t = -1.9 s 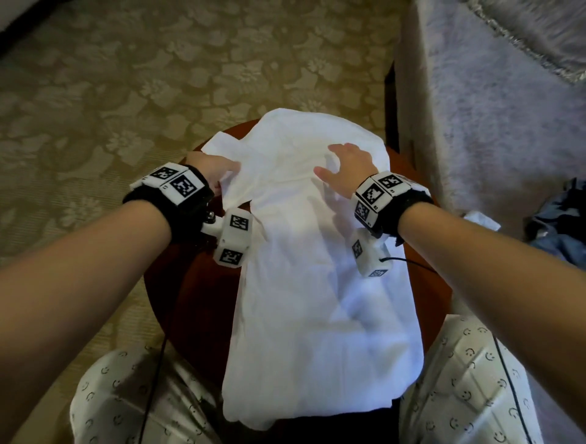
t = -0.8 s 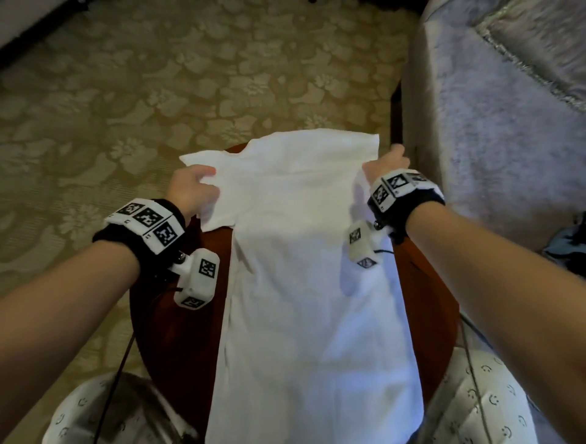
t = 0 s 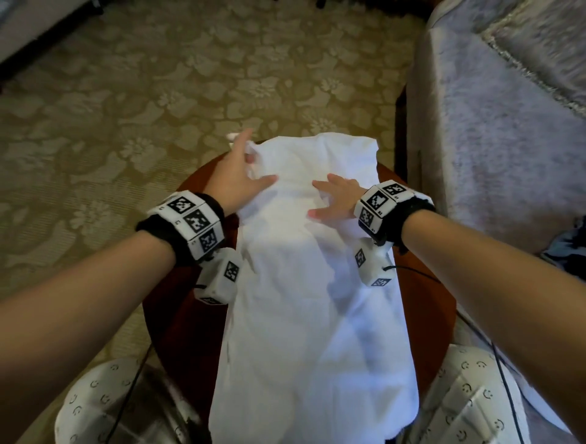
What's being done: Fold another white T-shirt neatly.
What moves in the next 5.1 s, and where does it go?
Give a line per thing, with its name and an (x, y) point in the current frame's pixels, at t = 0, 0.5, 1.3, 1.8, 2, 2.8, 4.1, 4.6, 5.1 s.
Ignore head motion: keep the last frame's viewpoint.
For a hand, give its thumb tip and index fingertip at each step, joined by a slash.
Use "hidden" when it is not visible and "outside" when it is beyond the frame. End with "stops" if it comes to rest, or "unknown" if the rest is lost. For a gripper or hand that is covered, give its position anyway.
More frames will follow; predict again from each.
plain white T-shirt: (311, 279) (314, 276) (314, 267) (316, 261) (317, 267) (313, 329) (311, 295) (311, 361) (307, 361)
left hand: (275, 173)/(248, 130) (251, 166)/(249, 165) (265, 164)/(257, 155) (268, 151)/(264, 139) (266, 164)/(261, 159) (232, 269)/(242, 274) (267, 159)/(258, 143) (246, 254)/(249, 242) (246, 327)/(257, 322)
right hand: (309, 210)/(316, 178) (370, 142)/(374, 160) (353, 148)/(352, 154) (365, 135)/(356, 126) (381, 143)/(370, 125) (399, 267)/(386, 277) (381, 146)/(384, 142) (390, 265)/(394, 262) (370, 339)/(369, 332)

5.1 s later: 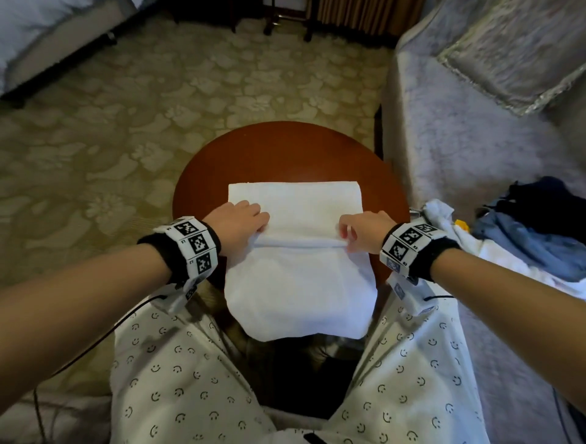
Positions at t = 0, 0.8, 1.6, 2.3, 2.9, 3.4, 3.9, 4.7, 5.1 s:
plain white T-shirt: (299, 259) (299, 248) (304, 223) (303, 190) (308, 216) (308, 219) (306, 220) (186, 204) outside
left hand: (253, 233)/(261, 230) (288, 201)/(284, 175) (275, 165)/(265, 142) (245, 143)/(252, 132) (257, 227)/(263, 218) (259, 197)/(247, 200) (273, 203)/(246, 214) (123, 194)/(137, 202) outside
right hand: (345, 245)/(343, 238) (311, 198)/(314, 174) (335, 161)/(335, 148) (363, 140)/(361, 134) (372, 218)/(367, 211) (363, 201)/(372, 206) (344, 202)/(362, 216) (234, 170)/(248, 182) (47, 230)/(105, 234)

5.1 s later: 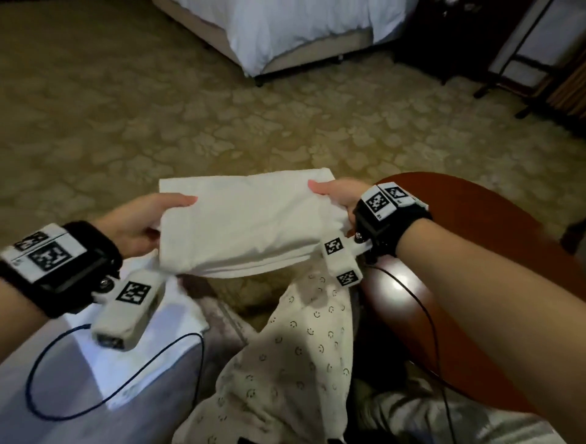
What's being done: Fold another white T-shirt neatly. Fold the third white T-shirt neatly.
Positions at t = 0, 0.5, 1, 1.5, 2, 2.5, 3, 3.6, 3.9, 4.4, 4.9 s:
plain white T-shirt: (249, 222) (87, 287) (87, 292) (104, 311) (125, 315) (139, 316) (139, 316) hidden hidden hidden hidden
left hand: (197, 204)/(207, 207) (13, 296)/(38, 290) (58, 222)/(47, 208) (113, 244)/(119, 230) (123, 249)/(121, 215) (145, 228)/(144, 211) (377, 163)/(374, 163) outside outside outside outside
right hand: (298, 183)/(311, 203) (152, 229)/(180, 234) (167, 310)/(166, 309) (151, 339)/(161, 357) (159, 313)/(183, 324) (189, 279)/(200, 295) (401, 206)/(401, 217) outside outside outside unknown

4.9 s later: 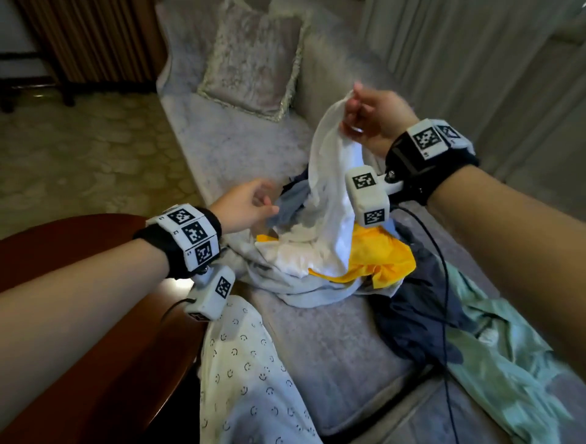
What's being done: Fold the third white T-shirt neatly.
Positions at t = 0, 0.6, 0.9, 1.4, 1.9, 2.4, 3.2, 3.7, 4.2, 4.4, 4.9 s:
white T-shirt with black signature logo: (328, 197) (222, 174) (182, 186) (78, 156) outside (68, 302) (54, 290) outside outside outside outside
left hand: (279, 205)/(275, 188) (192, 156)/(186, 157) (203, 144)/(186, 114) outside outside outside outside outside unknown
right hand: (352, 86)/(357, 96) outside/(221, 10) outside/(95, 4) (176, 226)/(181, 174) (93, 278)/(98, 243) (111, 328)/(104, 301) (106, 289)/(110, 286) (2, 178)/(29, 180) (29, 98)/(39, 110) (1, 1)/(4, 17) unknown

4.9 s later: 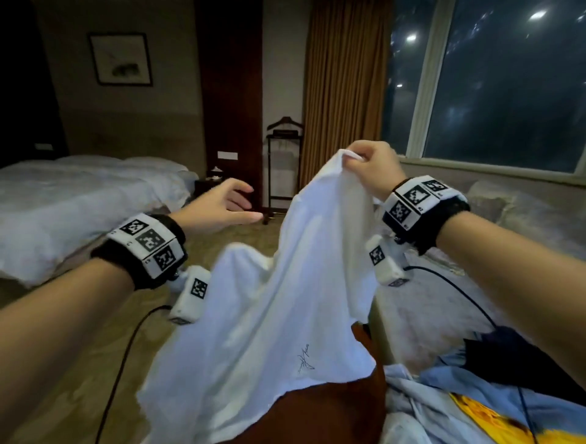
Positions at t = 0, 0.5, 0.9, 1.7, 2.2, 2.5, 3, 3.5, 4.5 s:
white T-shirt with black signature logo: (288, 307) (300, 314) (304, 307) (318, 308) (294, 291) (288, 284) (280, 252) (284, 224) (282, 362)
left hand: (261, 215)/(255, 192) (321, 206)/(319, 208) (305, 188)/(310, 190) (326, 208)/(317, 220) (296, 166)/(295, 178) (285, 156)/(287, 167) (216, 162)/(214, 162) (157, 103)/(154, 114) (201, 281)/(188, 273)
right hand: (342, 156)/(338, 165) (320, 197)/(332, 201) (335, 257)/(331, 260) (332, 200)/(336, 209) (319, 271)/(325, 276) (308, 293)/(315, 294) (365, 213)/(358, 205) (412, 99)/(401, 79) (320, 274)/(335, 264)

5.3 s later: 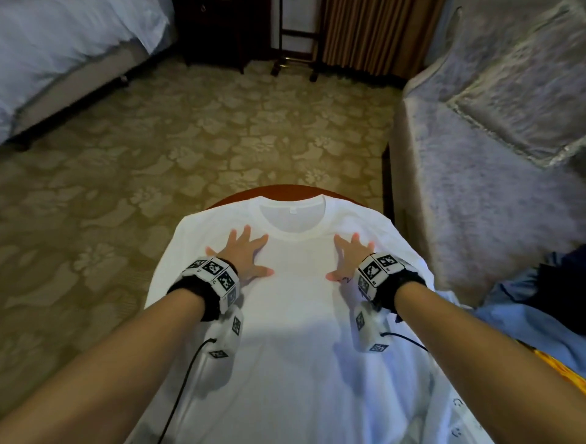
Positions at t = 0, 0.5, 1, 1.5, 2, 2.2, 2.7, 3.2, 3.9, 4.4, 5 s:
white T-shirt with black signature logo: (293, 325) (294, 321) (309, 328) (320, 323) (287, 326) (285, 329) (287, 337) (268, 356) (259, 328) (245, 339) (249, 337)
left hand: (273, 271)/(268, 234) (277, 261)/(270, 227) (318, 276)/(301, 236) (340, 273)/(325, 234) (251, 220)/(254, 237) (278, 233)/(257, 236) (270, 254)/(272, 247) (221, 211)/(231, 211) (227, 250)/(214, 260) (175, 261)/(181, 245) (182, 241)/(191, 225)
right hand: (324, 276)/(337, 233) (329, 261)/(345, 232) (407, 253)/(419, 274) (431, 216)/(431, 213) (291, 251)/(292, 262) (336, 241)/(337, 247) (328, 322)/(354, 319) (283, 323)/(304, 332) (308, 255)/(329, 237) (192, 294)/(197, 294) (254, 233)/(249, 215)

